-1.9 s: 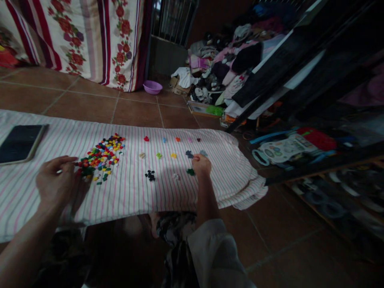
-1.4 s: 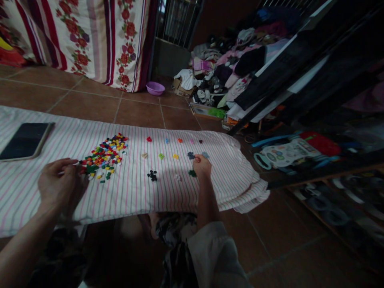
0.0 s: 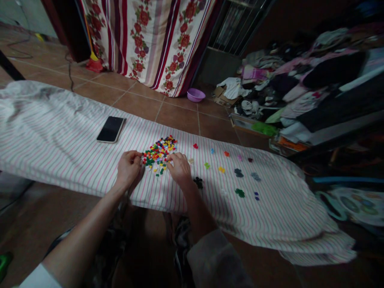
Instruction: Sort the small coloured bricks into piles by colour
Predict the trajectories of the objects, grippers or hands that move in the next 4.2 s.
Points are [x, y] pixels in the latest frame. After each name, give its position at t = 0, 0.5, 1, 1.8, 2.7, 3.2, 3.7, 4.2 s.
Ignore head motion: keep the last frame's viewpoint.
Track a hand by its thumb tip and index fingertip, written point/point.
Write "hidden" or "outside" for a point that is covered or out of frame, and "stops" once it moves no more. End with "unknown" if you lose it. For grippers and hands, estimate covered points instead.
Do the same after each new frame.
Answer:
small grey brick: hidden [169, 157] [175, 159] [253, 176] hidden hidden hidden hidden
left hand: [138, 157]/[141, 156] [140, 157]/[143, 156] [142, 166]/[141, 156] [143, 167]/[141, 165] [140, 165]/[137, 163] [140, 164]/[136, 161] [139, 164]/[136, 157] [139, 164]/[135, 156]
right hand: [169, 163]/[166, 162] [170, 159]/[168, 158] [177, 162]/[173, 159] [255, 180]/[250, 175] [245, 177]/[238, 169] [237, 164]/[230, 159] [173, 155]/[168, 156] [168, 154]/[167, 158]

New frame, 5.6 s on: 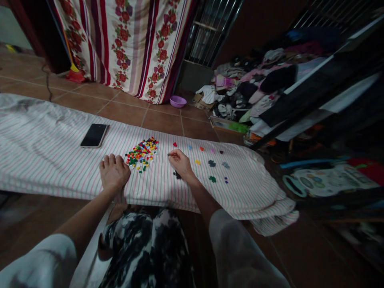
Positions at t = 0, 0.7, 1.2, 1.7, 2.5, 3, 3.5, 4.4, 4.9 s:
small grey brick: [169, 154] [218, 163] hidden hidden hidden hidden hidden hidden hidden
small white brick: hidden hidden hidden hidden [156, 150] [156, 153] [183, 157] [193, 179] hidden
right hand: [169, 157]/[170, 156] [219, 165]/[217, 164] [220, 165]/[216, 163] [227, 160]/[223, 157] [160, 154]/[155, 151] [157, 154]/[155, 152] [185, 160]/[181, 157] [196, 183]/[190, 179] [192, 182]/[187, 179]

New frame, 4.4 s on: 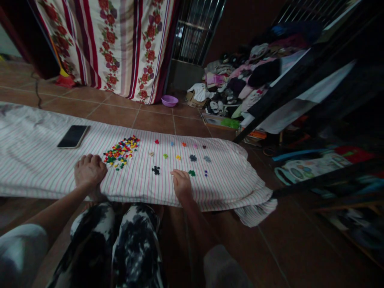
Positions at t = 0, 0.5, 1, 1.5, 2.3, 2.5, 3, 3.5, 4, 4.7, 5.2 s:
right hand: [175, 176]/[169, 173] [170, 176]/[166, 173] [169, 176]/[168, 170] [169, 173]/[169, 172] [167, 173]/[169, 171] [167, 173]/[169, 171] [168, 172]/[169, 170] [169, 173]/[168, 170] [170, 174]/[167, 173] [169, 174]/[168, 172] [162, 160]/[160, 157]

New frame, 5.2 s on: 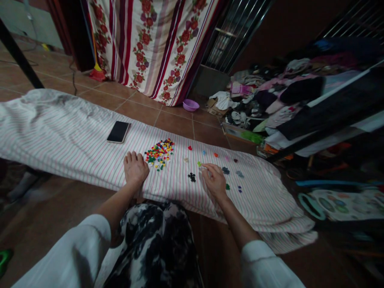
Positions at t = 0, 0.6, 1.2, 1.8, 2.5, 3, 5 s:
small white brick: hidden hidden hidden [166, 142] [194, 154] [214, 171] hidden
right hand: [204, 170]/[200, 166] [164, 144]/[160, 144] [163, 144]/[161, 143] [167, 144]/[165, 144] [194, 157]/[193, 154] [216, 173]/[212, 170] [205, 183]/[203, 179]

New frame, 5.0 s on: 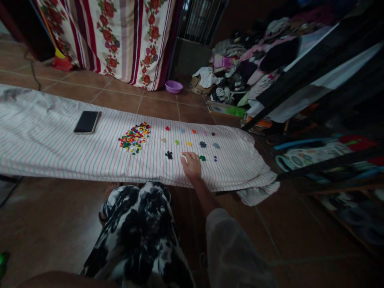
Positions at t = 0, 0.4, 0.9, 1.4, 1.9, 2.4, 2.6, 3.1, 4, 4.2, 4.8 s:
small red brick: hidden hidden hidden hidden hidden [145, 140] [146, 139] [146, 138] [172, 127] stops
right hand: [182, 158]/[181, 155] [188, 154]/[187, 153] [185, 132]/[184, 134] [157, 139]/[154, 136] [150, 139]/[145, 139] [148, 141]/[144, 140] [149, 141]/[145, 140] [148, 141]/[146, 141] [174, 127]/[172, 125] [172, 129]/[170, 128] [172, 129]/[168, 128]

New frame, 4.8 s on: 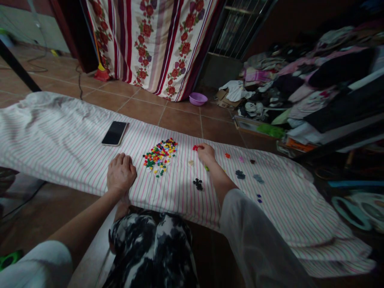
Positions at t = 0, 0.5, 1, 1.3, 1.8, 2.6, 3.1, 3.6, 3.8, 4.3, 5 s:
small tan brick: hidden hidden hidden hidden [162, 161] [189, 155] [192, 160] [192, 160] [192, 161] hidden hidden
right hand: [200, 149]/[195, 148] [201, 148]/[196, 145] [177, 157]/[173, 157] [167, 163]/[163, 165] [165, 162]/[162, 163] [192, 157]/[188, 155] [196, 160]/[191, 160] [196, 160]/[191, 160] [197, 160]/[192, 160] [170, 166]/[166, 164] [167, 162]/[163, 160]

